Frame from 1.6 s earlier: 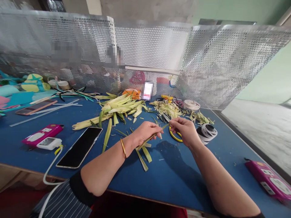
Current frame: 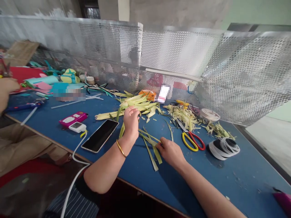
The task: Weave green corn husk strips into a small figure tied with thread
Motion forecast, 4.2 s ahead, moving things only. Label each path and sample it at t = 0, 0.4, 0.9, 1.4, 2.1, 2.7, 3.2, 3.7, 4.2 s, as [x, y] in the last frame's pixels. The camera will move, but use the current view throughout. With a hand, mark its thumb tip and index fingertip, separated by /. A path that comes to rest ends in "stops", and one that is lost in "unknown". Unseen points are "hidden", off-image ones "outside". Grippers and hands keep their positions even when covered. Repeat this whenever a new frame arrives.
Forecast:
bunch of green corn husk strips: [138, 118] [160, 129] [150, 124] [162, 130] [160, 130] [163, 131] [167, 137] [161, 127] [151, 118]
green corn husk strip: [151, 137] [167, 123] [165, 127] [169, 122] hidden hidden hidden hidden hidden
red and yellow scissors: [189, 136] [189, 136] [189, 136] [189, 136] [189, 136] [189, 136] [189, 136] [188, 135] [178, 133]
left hand: [139, 110]/[136, 107] [161, 123]/[158, 130] [154, 122]/[156, 124] [167, 126]/[163, 133] [163, 125]/[163, 127] [160, 123]/[158, 114] [165, 135]/[162, 139] [161, 127]/[158, 133] [155, 118]/[152, 123]
right hand: [158, 144]/[162, 147] [161, 136]/[166, 142] [164, 132]/[166, 140] [160, 134]/[162, 142] [158, 137]/[159, 145] [160, 139]/[164, 146] [173, 138]/[174, 142] [191, 140]/[192, 134] [176, 135]/[173, 130]

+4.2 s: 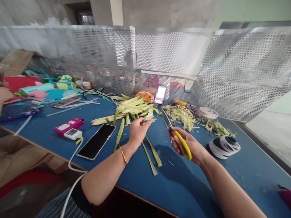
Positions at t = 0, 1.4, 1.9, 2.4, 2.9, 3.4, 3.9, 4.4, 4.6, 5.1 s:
bunch of green corn husk strips: [148, 120] [160, 130] [164, 135] [165, 138] [169, 126] [154, 129] [148, 136] [146, 136] [146, 136] [154, 141]
green corn husk strip: [155, 154] [155, 154] [155, 154] [155, 154] [155, 154] [155, 154] [155, 154] [155, 154] [155, 153] [156, 147]
red and yellow scissors: [175, 134] [187, 143] stops
left hand: [152, 121]/[149, 125] [163, 128]/[158, 138] [164, 135]/[163, 145] [165, 138]/[163, 145] [159, 127]/[154, 132] [152, 119]/[155, 122] [146, 120]/[146, 123] [149, 124]/[150, 127] [149, 125]/[151, 127] [155, 129]/[159, 131]
right hand: [173, 137]/[171, 131] [170, 132]/[169, 133] [169, 135]/[169, 128] [169, 136]/[168, 140] [179, 127]/[179, 130] [162, 136]/[162, 142] [154, 146]/[153, 149] [159, 150]/[160, 154] [158, 151]/[160, 154] [156, 140]/[160, 149]

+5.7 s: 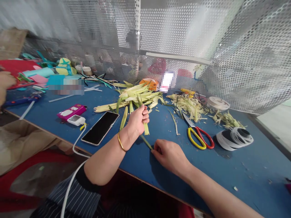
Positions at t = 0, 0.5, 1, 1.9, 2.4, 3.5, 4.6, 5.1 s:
bunch of green corn husk strips: [144, 118] [154, 127] [156, 127] [181, 124] [187, 121] [179, 121] [162, 143] [159, 133]
green corn husk strip: [147, 143] [161, 126] hidden hidden hidden hidden hidden hidden
left hand: [146, 105]/[147, 109] [156, 115]/[161, 117] [159, 114]/[161, 116] [177, 130]/[179, 136] [187, 121]/[185, 127] [181, 121]/[180, 128] [187, 141]/[184, 144] [176, 122]/[176, 126]
right hand: [155, 150]/[157, 152] [162, 132]/[165, 139] [167, 130]/[170, 135] [181, 122]/[182, 123] [189, 117]/[188, 120] [216, 129]/[212, 131] [174, 152]/[172, 155] [200, 139]/[200, 135]

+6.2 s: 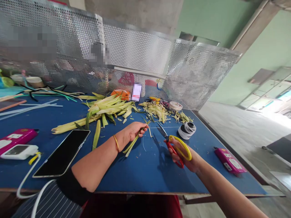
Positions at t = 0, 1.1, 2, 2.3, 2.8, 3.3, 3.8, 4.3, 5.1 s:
bunch of green corn husk strips: [134, 141] [132, 138] [136, 139] [136, 139] [136, 138] [138, 132] [153, 124] [146, 123] [150, 121]
red and yellow scissors: [172, 144] [170, 150] stops
spool of white thread: [187, 130] [181, 130] [186, 129] stops
left hand: [147, 126]/[148, 128] [148, 123]/[147, 127] [151, 124]/[150, 128] [152, 123]/[152, 127] [151, 123]/[152, 127] [150, 131]/[151, 136] [152, 124]/[153, 129] [147, 121]/[147, 127] [150, 121]/[151, 124]
right hand: [171, 138]/[167, 144] [170, 121]/[172, 118] [150, 129]/[149, 128] [153, 125]/[155, 128] [158, 120]/[160, 123] [159, 121]/[160, 123] [158, 121]/[160, 122] [153, 130]/[151, 133] [155, 122]/[156, 125]

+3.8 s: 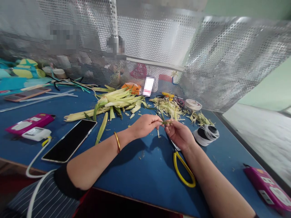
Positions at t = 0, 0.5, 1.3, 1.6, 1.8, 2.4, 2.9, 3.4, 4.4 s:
bunch of green corn husk strips: [161, 123] [153, 121] [158, 119] [144, 126] [129, 129] [152, 124] [128, 132] [137, 135] [155, 124]
left hand: [161, 123]/[161, 129] [155, 118]/[155, 125] [158, 119]/[160, 122] [156, 121]/[158, 123] [156, 125]/[157, 128] [156, 120]/[157, 123] [153, 127]/[156, 131] [157, 121]/[158, 124] [153, 125]/[154, 127]
right hand: [168, 120]/[171, 122] [161, 130]/[158, 133] [165, 121]/[166, 125] [161, 127]/[159, 131] [161, 130]/[158, 133] [161, 127]/[160, 131] [160, 131]/[156, 135] [161, 125]/[162, 129] [160, 129]/[156, 131]

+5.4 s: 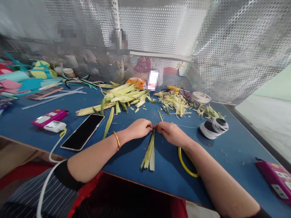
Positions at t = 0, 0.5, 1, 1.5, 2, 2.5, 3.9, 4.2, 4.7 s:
bunch of green corn husk strips: [150, 150] [151, 153] [158, 154] [161, 159] [154, 162] [152, 162] [149, 160] [156, 162] [156, 164]
left hand: [151, 128]/[152, 131] [152, 125]/[153, 128] [155, 125]/[155, 127] [157, 125]/[156, 129] [158, 134]/[160, 132] [160, 133]/[160, 131] [159, 129]/[157, 129] stops
right hand: [162, 130]/[159, 134] [161, 132]/[159, 136] [161, 132]/[160, 135] [160, 131]/[158, 134] [159, 129]/[159, 132] [163, 127]/[163, 130] [159, 129]/[158, 129] [159, 130]/[157, 130] [160, 126]/[162, 129]

